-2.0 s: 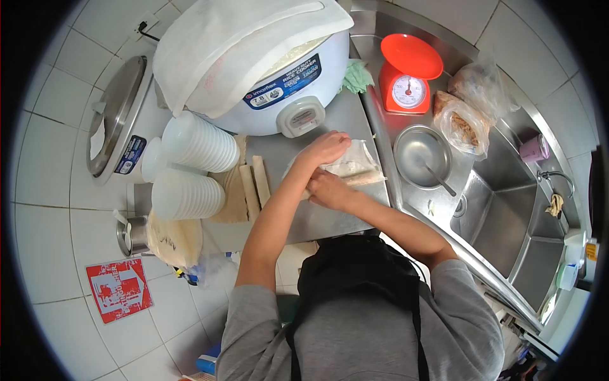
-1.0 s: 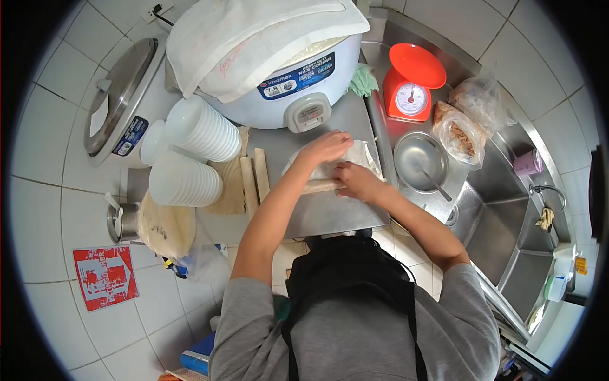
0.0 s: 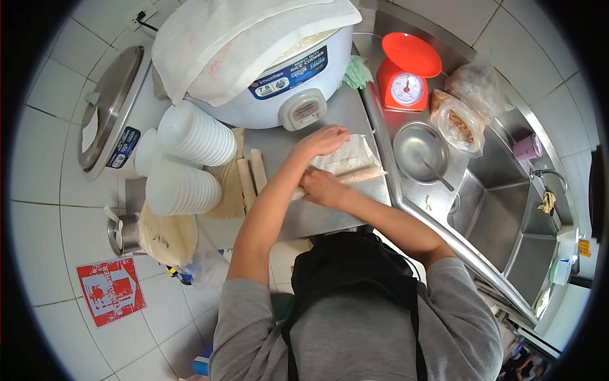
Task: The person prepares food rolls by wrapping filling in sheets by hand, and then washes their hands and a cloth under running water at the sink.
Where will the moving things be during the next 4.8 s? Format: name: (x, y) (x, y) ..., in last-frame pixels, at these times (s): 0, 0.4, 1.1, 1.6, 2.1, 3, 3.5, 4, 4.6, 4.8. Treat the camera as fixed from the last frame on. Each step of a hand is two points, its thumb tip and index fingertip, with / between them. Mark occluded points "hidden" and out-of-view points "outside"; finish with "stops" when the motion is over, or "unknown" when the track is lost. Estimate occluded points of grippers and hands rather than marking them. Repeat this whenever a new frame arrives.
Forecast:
thin wrapper with meat filling: (343, 166) (328, 175) (332, 173) (328, 176) (322, 174) (331, 161) stops
left hand: (346, 136)/(344, 138) (345, 135)/(345, 141) (346, 136)/(345, 139) (345, 136)/(345, 139) (347, 137)/(345, 139) (313, 197)/(310, 184) (291, 207)/(286, 192) (313, 205)/(308, 188) (303, 206)/(296, 191) (302, 205)/(294, 187)
right hand: (308, 194)/(302, 182) (346, 189)/(342, 178) (369, 183)/(366, 172) (346, 186)/(344, 180) (329, 192)/(325, 182) (322, 195)/(317, 183) (323, 194)/(319, 180) (320, 199)/(315, 183) (333, 194)/(328, 183) (331, 193)/(328, 182)

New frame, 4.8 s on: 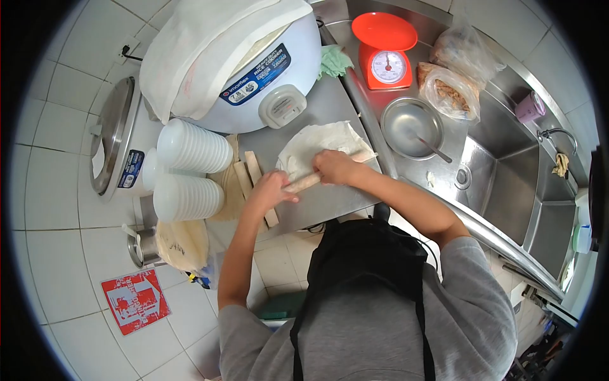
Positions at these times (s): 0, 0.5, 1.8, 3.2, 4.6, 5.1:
left hand: (297, 197)/(287, 181) (317, 190)/(310, 175) (315, 191)/(311, 174) (326, 181)/(326, 167) (331, 175)/(330, 162) (331, 175)/(330, 163)
right hand: (325, 182)/(320, 172) (333, 180)/(329, 170) (342, 182)/(337, 170) (372, 144)/(354, 137) (378, 148)/(365, 134) (367, 144)/(358, 123)

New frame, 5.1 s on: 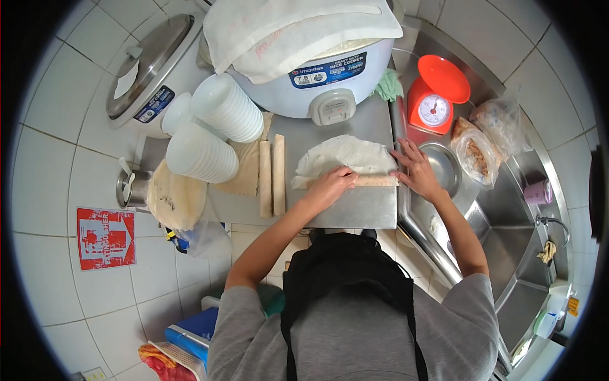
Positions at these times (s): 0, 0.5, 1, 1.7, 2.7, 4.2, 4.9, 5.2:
left hand: (353, 187)/(356, 176) (352, 187)/(356, 176) (341, 187)/(345, 170) (352, 186)/(354, 170) (342, 181)/(346, 163) (354, 186)/(356, 170) (350, 187)/(354, 171) (358, 184)/(361, 166)
right hand: (394, 172)/(394, 150) (388, 187)/(382, 173) (364, 187)/(360, 174) (361, 185)/(359, 173) (363, 180)/(354, 164) (365, 186)/(365, 173) (372, 185)/(374, 174) (385, 173)/(385, 160)

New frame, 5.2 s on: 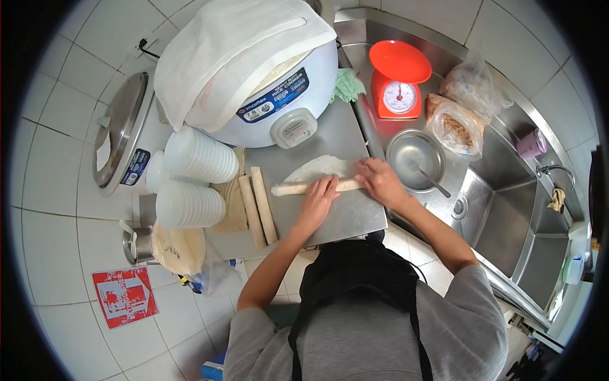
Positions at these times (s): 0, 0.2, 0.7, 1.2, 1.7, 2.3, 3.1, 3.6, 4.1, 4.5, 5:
thin wrapper with meat filling: (322, 176) (327, 177) (326, 178) (320, 190) (312, 172) (327, 157) (330, 166) (333, 161) (326, 165) (326, 167) (312, 170)
left hand: (339, 195)/(337, 177) (338, 196)/(336, 177) (322, 200)/(317, 180) (325, 219)/(320, 204) (321, 206)/(315, 186) (316, 168)/(321, 152) (319, 164)/(327, 148) (316, 163)/(324, 147) (315, 161)/(322, 145) (316, 162)/(323, 144) (266, 210)/(263, 200)
right hand: (361, 178)/(358, 165) (384, 158)/(373, 145) (481, 171)/(482, 163) (337, 169)/(336, 158) (324, 139)/(326, 135) (332, 181)/(324, 164) (354, 185)/(347, 165) (309, 206)/(302, 185) (324, 215)/(311, 193) (357, 193)/(351, 171) (348, 167)/(344, 160)

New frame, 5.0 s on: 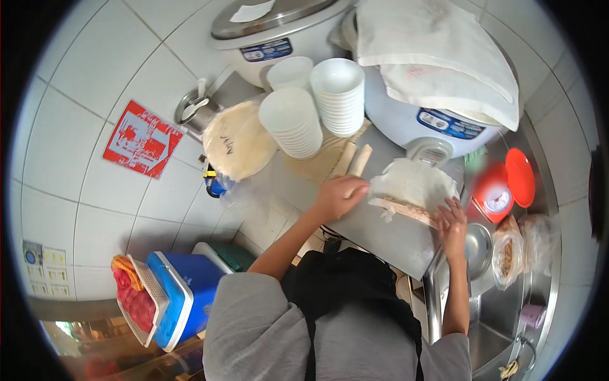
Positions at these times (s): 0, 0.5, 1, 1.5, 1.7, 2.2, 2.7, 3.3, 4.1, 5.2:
thin wrapper with meat filling: (413, 193) (409, 190) (411, 191) (413, 193) (414, 193) (417, 194) (419, 194) (426, 189) (444, 187) (444, 187)
thin round wrapper sheet: (238, 141) (242, 139) (224, 123) (183, 95) (173, 84) (417, 192) (406, 240) (404, 244) (393, 215) (394, 230)
left hand: (363, 192)/(367, 182) (240, 139)/(235, 139) (195, 105)/(197, 104) (157, 68)/(157, 65) (143, 48)/(146, 46) (396, 153)/(398, 140) (396, 227)/(397, 228) (394, 244)/(396, 247) (405, 174)/(407, 172) (384, 200)/(390, 188)
right hand: (439, 216)/(440, 209) (438, 201)/(440, 198) (430, 206)/(432, 202) (435, 209)/(437, 202) (440, 212)/(443, 203) (448, 207)/(450, 196) (446, 194)/(454, 183) (455, 179)/(459, 176) (427, 225)/(431, 214) (425, 225)/(428, 219)

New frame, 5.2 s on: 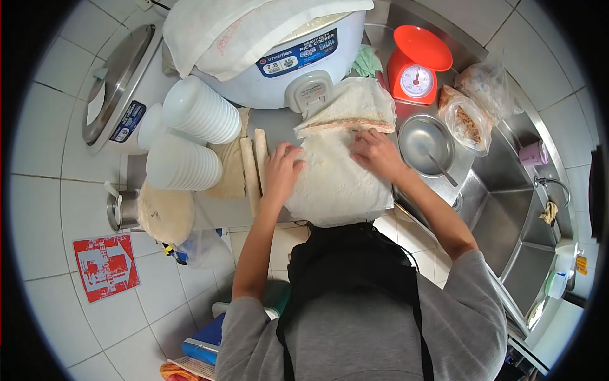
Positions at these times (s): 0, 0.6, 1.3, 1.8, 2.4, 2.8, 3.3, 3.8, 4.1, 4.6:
thin wrapper with meat filling: (350, 110) (347, 112) (345, 116) (359, 107) (356, 105) (350, 105) (351, 115) (332, 155) (329, 157) (327, 161)
left hand: (303, 164)/(299, 150) (303, 133)/(305, 122) (312, 120)/(303, 125) (330, 126)/(318, 109) (337, 115)/(322, 110) (326, 110)/(317, 114) (320, 126)/(313, 126) (285, 170)/(283, 168) (278, 171)/(273, 169) (277, 167)/(272, 169)
right hand: (357, 157)/(356, 149) (373, 122)/(369, 115) (370, 108)/(373, 95) (386, 94)/(389, 96) (388, 120)/(385, 93) (390, 121)/(386, 104) (391, 128)/(382, 106) (366, 147)/(365, 149) (373, 147)/(371, 146) (375, 149)/(372, 150)

